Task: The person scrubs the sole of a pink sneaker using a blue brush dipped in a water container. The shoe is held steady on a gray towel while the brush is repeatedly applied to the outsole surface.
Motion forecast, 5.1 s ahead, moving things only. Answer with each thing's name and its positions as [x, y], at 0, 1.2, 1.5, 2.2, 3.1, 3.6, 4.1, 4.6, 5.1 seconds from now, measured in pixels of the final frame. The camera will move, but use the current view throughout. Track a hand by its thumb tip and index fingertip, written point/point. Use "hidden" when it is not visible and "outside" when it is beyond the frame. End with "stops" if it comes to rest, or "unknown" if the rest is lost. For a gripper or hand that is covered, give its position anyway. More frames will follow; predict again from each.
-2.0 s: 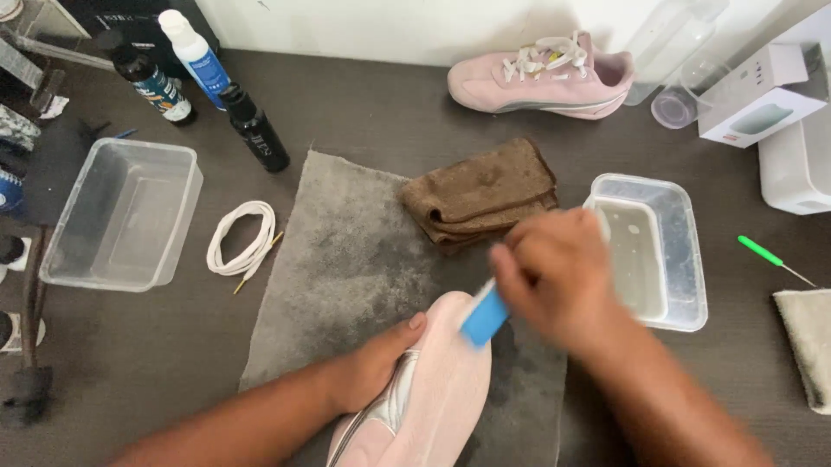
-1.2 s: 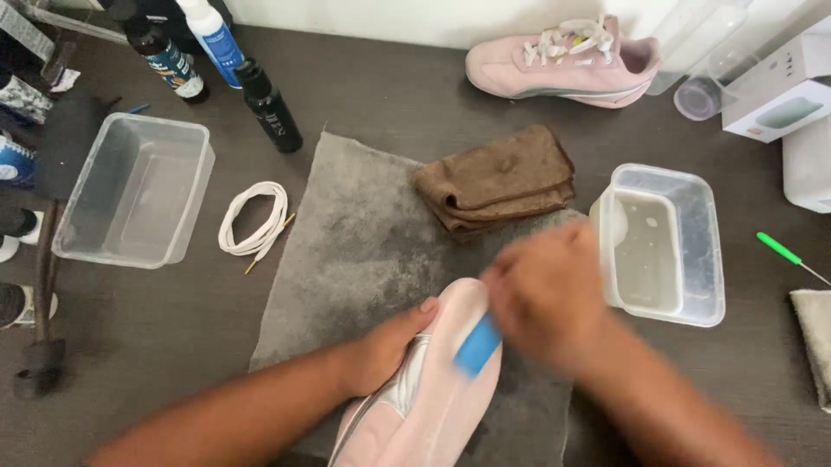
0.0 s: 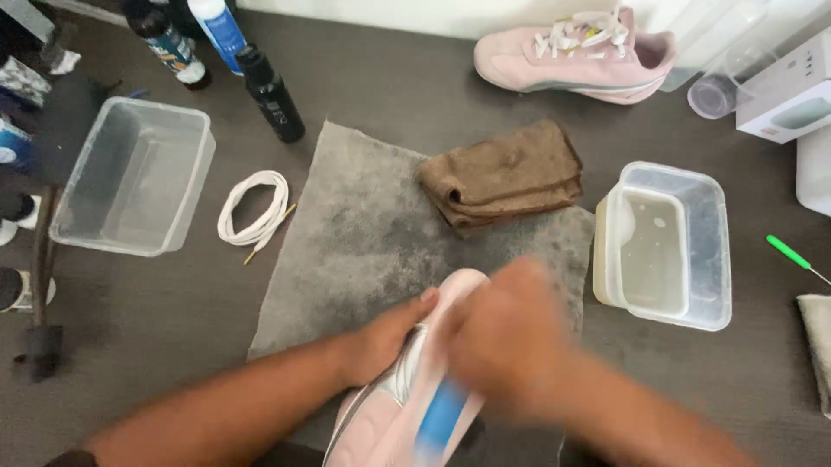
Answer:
pink sneaker without laces: [406, 393] [424, 360] [417, 381] [433, 379] [416, 362] [431, 374] [433, 377] [414, 374] [423, 377]
blue scrub brush: [444, 409] [453, 383] [455, 377] [492, 308] [490, 336] [489, 352] [506, 328] [491, 353] [478, 376]
left hand: [434, 293]/[477, 325] [436, 289]/[432, 343] [441, 290]/[492, 319] [440, 292]/[487, 328] [439, 295]/[471, 333] [431, 289]/[483, 317] [437, 294]/[488, 328] [436, 298]/[464, 328] [427, 290]/[475, 313]
right hand: [470, 328]/[472, 343] [388, 425]/[423, 426] [489, 299]/[493, 310] [507, 243]/[532, 273] [400, 398]/[444, 402] [508, 288]/[522, 312] [512, 256]/[530, 270] [420, 411]/[444, 418] [510, 315]/[529, 340]

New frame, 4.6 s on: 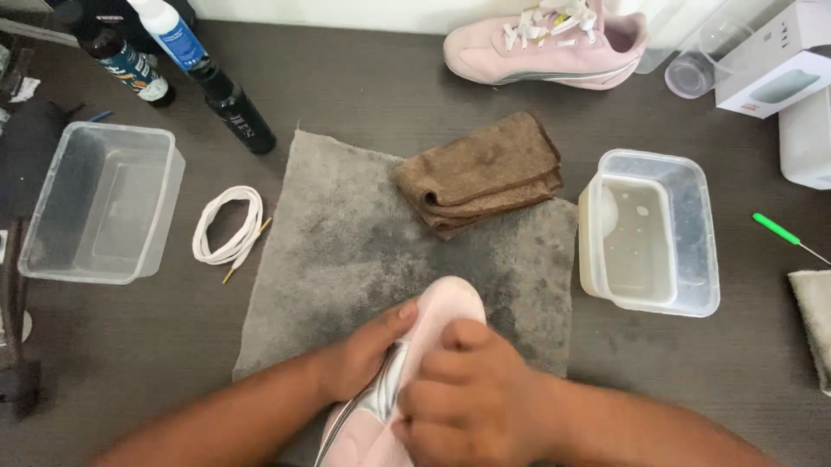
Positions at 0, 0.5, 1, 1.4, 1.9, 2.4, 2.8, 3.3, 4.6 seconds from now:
blue scrub brush: [472, 362] [462, 386] [492, 333] [465, 391] [448, 461] [474, 360] [468, 381] [483, 351] [454, 438]
left hand: [416, 307]/[447, 334] [407, 298]/[460, 317] [407, 298]/[466, 319] [404, 299]/[455, 324] [403, 295]/[458, 318] [404, 297]/[455, 319] [400, 294]/[452, 313] [399, 300]/[453, 327] [397, 299]/[454, 326]
right hand: [396, 431]/[425, 435] [491, 319]/[511, 344] [500, 253]/[518, 274] [476, 321]/[486, 339] [453, 387]/[465, 406] [507, 277]/[516, 315] [491, 309]/[517, 348] [491, 273]/[506, 293] [450, 393]/[470, 392]

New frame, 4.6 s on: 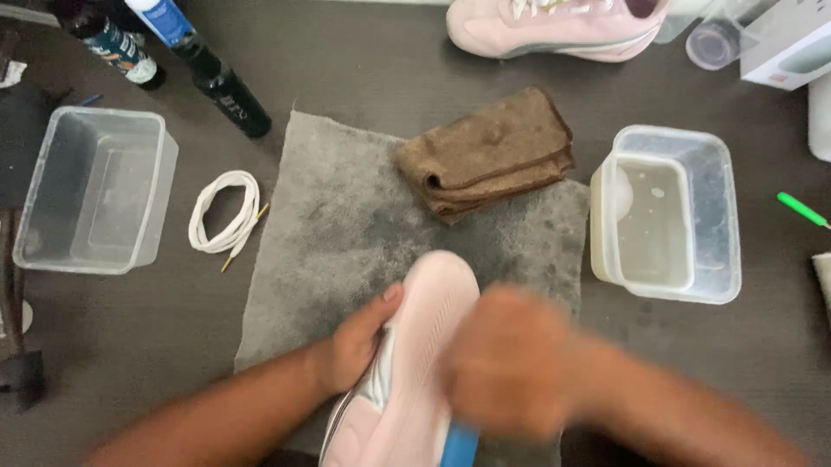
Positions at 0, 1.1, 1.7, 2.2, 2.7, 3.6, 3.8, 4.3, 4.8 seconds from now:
pink sneaker without laces: [406, 379] [394, 395] [409, 394] [390, 390] [409, 386] [397, 391] [413, 386] [407, 384] [393, 384]
blue scrub brush: [460, 442] [441, 449] [456, 361] [466, 360] [476, 359] [445, 452] [489, 367] [474, 387] [474, 367]
left hand: [401, 294]/[459, 322] [418, 300]/[469, 300] [423, 298]/[475, 298] [418, 294]/[462, 311] [411, 291]/[466, 303] [411, 303]/[466, 308] [406, 293]/[462, 314] [405, 291]/[460, 315] [410, 296]/[452, 309]
right hand: [456, 396]/[476, 394] [420, 356]/[463, 363] [446, 295]/[485, 314] [427, 391]/[449, 403] [476, 303]/[508, 330] [468, 368]/[482, 384] [512, 320]/[533, 344] [480, 325]/[505, 340] [430, 431]/[466, 427]

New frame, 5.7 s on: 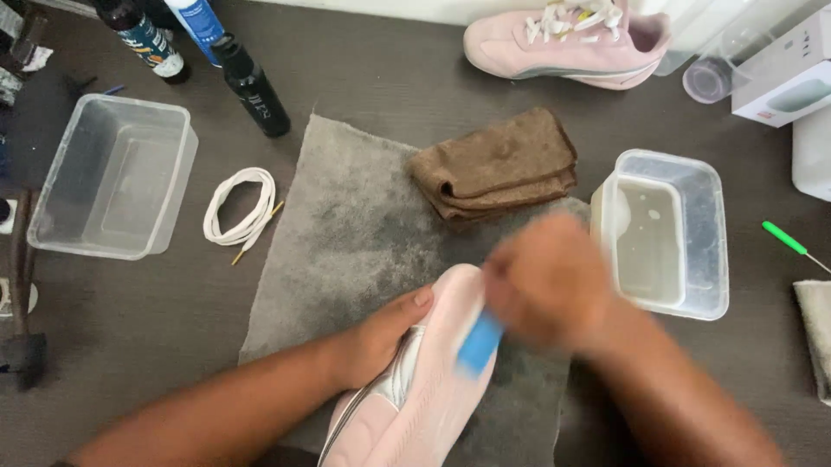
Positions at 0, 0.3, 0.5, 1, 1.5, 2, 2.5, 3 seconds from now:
pink sneaker without laces: [421, 384] [407, 388] [426, 387] [392, 407] [403, 385] [403, 372] [381, 343] [376, 350]
blue scrub brush: [482, 339] [448, 419] [473, 326] [422, 443] [435, 425] [531, 272] [493, 268] [469, 319]
left hand: [434, 290]/[484, 313] [438, 297]/[474, 316] [446, 303]/[487, 317] [448, 300]/[490, 315] [437, 294]/[464, 321] [388, 266]/[447, 286] [338, 223]/[409, 216] [328, 228]/[405, 221]
right hand: [485, 292]/[517, 304] [436, 343]/[478, 348] [472, 274]/[504, 290] [447, 312]/[461, 320] [434, 369]/[453, 372] [570, 236]/[546, 252] [515, 295]/[518, 279] [481, 303]/[500, 300]

